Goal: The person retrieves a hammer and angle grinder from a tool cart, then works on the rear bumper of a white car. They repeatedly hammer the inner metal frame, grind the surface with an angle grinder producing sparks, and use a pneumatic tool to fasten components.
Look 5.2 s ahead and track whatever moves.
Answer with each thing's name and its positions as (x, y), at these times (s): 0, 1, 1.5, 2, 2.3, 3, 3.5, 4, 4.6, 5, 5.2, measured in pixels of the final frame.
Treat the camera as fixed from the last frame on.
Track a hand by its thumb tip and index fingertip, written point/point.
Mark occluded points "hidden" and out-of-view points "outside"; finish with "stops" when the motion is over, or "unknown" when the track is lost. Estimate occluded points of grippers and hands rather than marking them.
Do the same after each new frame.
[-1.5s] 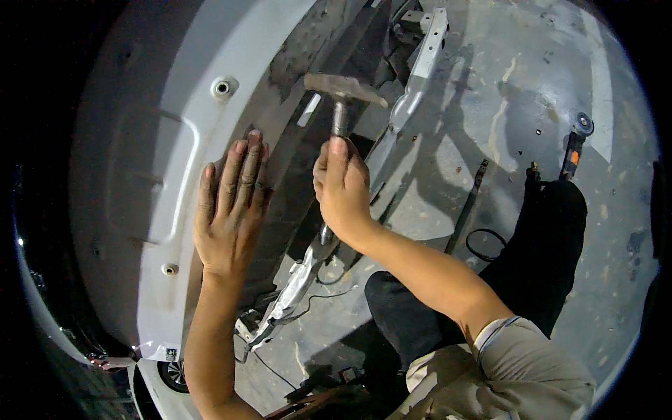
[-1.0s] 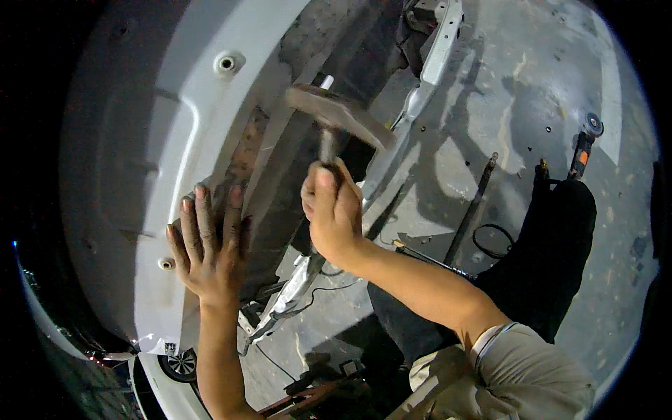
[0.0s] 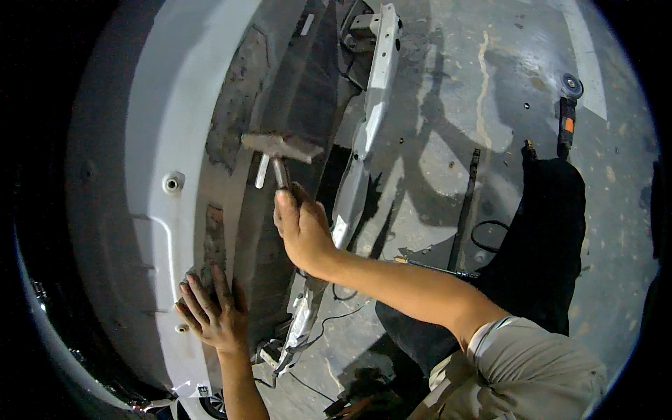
metal-handled hammer: (280, 166) (332, 85) (300, 54) (284, 128) (263, 238) (254, 282) (266, 297) (276, 315) (278, 302) (264, 305) (265, 299)
left hand: (231, 281)/(212, 264) (280, 100)/(269, 51) (253, 195)/(240, 152) (255, 284)/(234, 256) (254, 316)/(231, 299) (254, 321)/(229, 315) stops
right hand: (279, 193)/(281, 211) (332, 113)/(326, 149) (302, 80)/(305, 111) (299, 143)/(302, 170) (281, 251)/(287, 262) (274, 292)/(279, 292) (279, 310)/(285, 310) (278, 321)/(287, 319) (285, 313)/(290, 310) (282, 314)/(286, 308) (284, 309)/(287, 304)

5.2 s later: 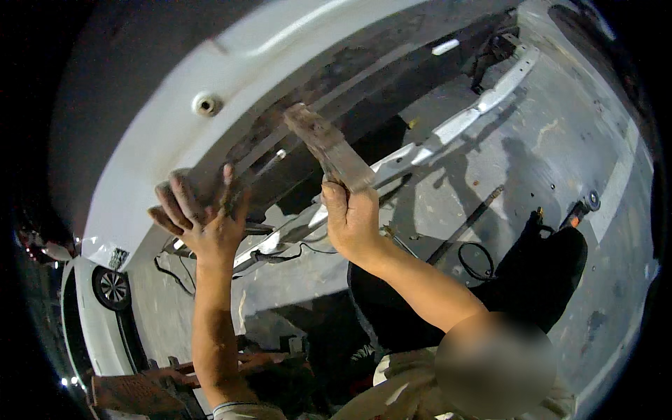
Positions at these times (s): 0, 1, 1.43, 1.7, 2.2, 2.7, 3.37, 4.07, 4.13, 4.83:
metal-handled hammer: (331, 157) (457, 103) (524, 197) (506, 229) stops
black and orange angle grinder: (580, 212) (580, 212) (580, 212) (580, 212) (564, 224) (560, 225) (607, 154) (551, 221) (541, 226) (301, 272)
black welding gun with brass tip: (536, 223) (536, 223) (536, 223) (536, 223) (535, 233) (529, 250) (478, 180) stops
left hand: (246, 189)/(231, 165) (361, 112)/(370, 63) (362, 121)/(372, 72) (409, 243)/(409, 234) (515, 280)/(511, 271) (522, 284)/(521, 269) (482, 215)/(474, 205) (533, 298)/(533, 237) (510, 305)/(514, 244) (381, 265)/(344, 232)
right hand: (324, 191)/(326, 187) (424, 129)/(399, 142) (508, 205)/(515, 205) (486, 229)/(490, 227) (566, 216)/(565, 218) (562, 221)/(562, 218) (608, 139)/(601, 135) (562, 217)/(549, 210) (539, 221)/(527, 219) (316, 260)/(333, 225)

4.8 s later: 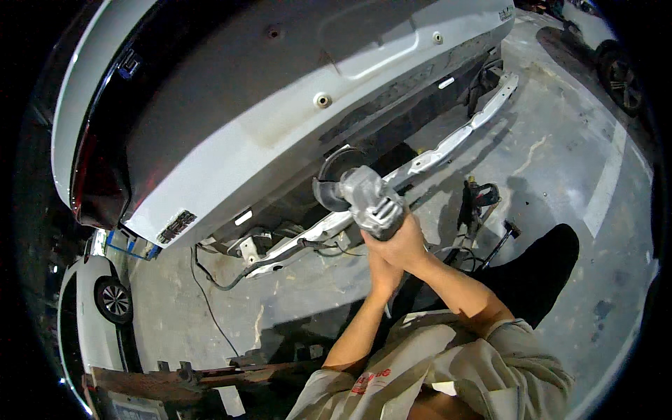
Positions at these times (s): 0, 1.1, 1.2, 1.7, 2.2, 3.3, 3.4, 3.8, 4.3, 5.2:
black and orange angle grinder: (376, 210) (375, 187) (370, 190) (387, 174) (420, 141) (441, 131) (441, 143) (479, 109) (498, 98) (511, 85)
left hand: (409, 250)/(379, 224) (381, 236)/(357, 213) (390, 237)/(363, 210) (391, 225)/(366, 202) (392, 218)/(363, 193) (399, 214)/(368, 184) (404, 221)/(379, 192) (420, 199)/(393, 164) (453, 187)/(423, 159) (464, 170)/(448, 150)
right hand: (366, 233)/(379, 205) (353, 214)/(365, 185) (354, 214)/(363, 187) (357, 211)/(369, 178) (377, 178)/(393, 150) (391, 169)/(404, 148) (390, 181)/(403, 150) (412, 152)/(422, 132) (439, 142)/(444, 116) (460, 123)/(464, 100)

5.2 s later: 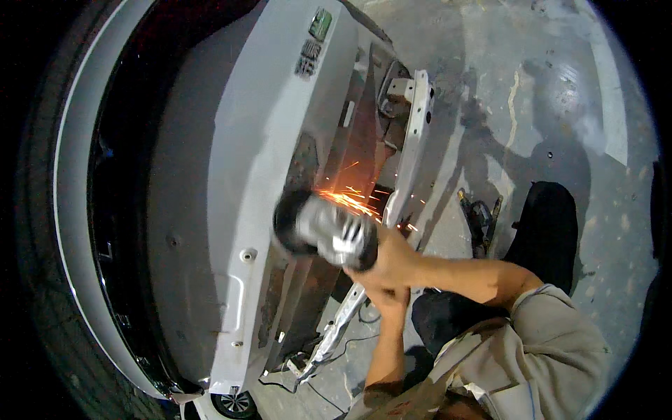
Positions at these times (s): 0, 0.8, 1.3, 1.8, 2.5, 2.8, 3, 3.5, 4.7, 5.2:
black and orange angle grinder: (346, 237) (356, 186) (361, 211) (360, 198) (359, 236) (369, 214) (372, 200) (361, 207) (365, 226) (360, 231)
left hand: (403, 269)/(377, 259) (408, 235)/(379, 224) (420, 241)/(391, 230) (415, 252)/(386, 236) (429, 251)/(389, 238) (433, 235)/(405, 223) (442, 231)/(414, 213) (427, 238)/(381, 232) (430, 254)/(390, 242) (418, 267)/(389, 255)
right hand: (349, 268)/(346, 224) (357, 221)/(360, 179) (367, 239)/(365, 193) (363, 231)/(365, 186) (369, 259)/(367, 216) (375, 242)/(379, 202) (380, 229)/(385, 192) (365, 247)/(366, 204) (369, 260)/(368, 220) (359, 274)/(361, 236)

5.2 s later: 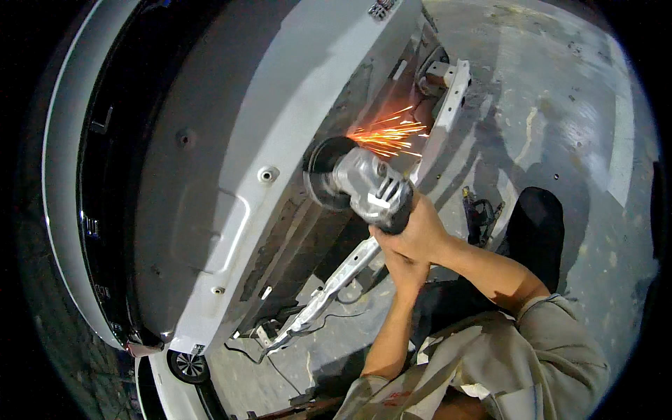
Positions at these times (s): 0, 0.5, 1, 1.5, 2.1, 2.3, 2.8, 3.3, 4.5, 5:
black and orange angle grinder: (378, 193) (366, 210) (377, 199) (389, 168) (411, 154) (409, 148) (389, 215) (383, 215) (399, 206) (530, 194)
left hand: (425, 245)/(396, 228) (438, 242)/(405, 225) (448, 234)/(418, 218) (453, 220)/(436, 202) (480, 206)/(458, 185) (473, 201)/(450, 183) (429, 265)/(392, 247) (401, 284)/(366, 261) (421, 287)/(381, 260) (515, 270)/(512, 232)
right hand: (374, 233)/(383, 195) (381, 238)/(389, 199) (389, 227)/(400, 187) (401, 196)/(413, 159) (423, 181)/(433, 142) (418, 178)/(426, 139) (370, 263)/(372, 228) (343, 272)/(353, 249) (376, 238)/(388, 213) (528, 184)/(527, 182)

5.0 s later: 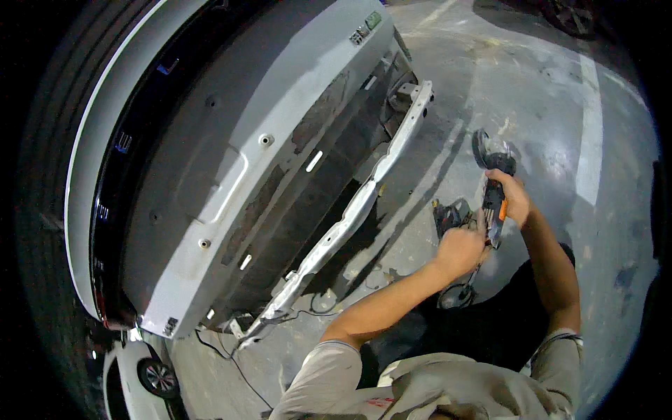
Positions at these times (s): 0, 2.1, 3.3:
metal-handled hammer: hidden (476, 240) (370, 234)
black and orange angle grinder: (496, 189) (539, 189) (539, 189)
left hand: (483, 249)/(477, 214) (354, 137)/(347, 123) (269, 267)/(255, 235)
right hand: (488, 173)/(489, 175) (448, 245)/(450, 236) (363, 262)/(360, 257)

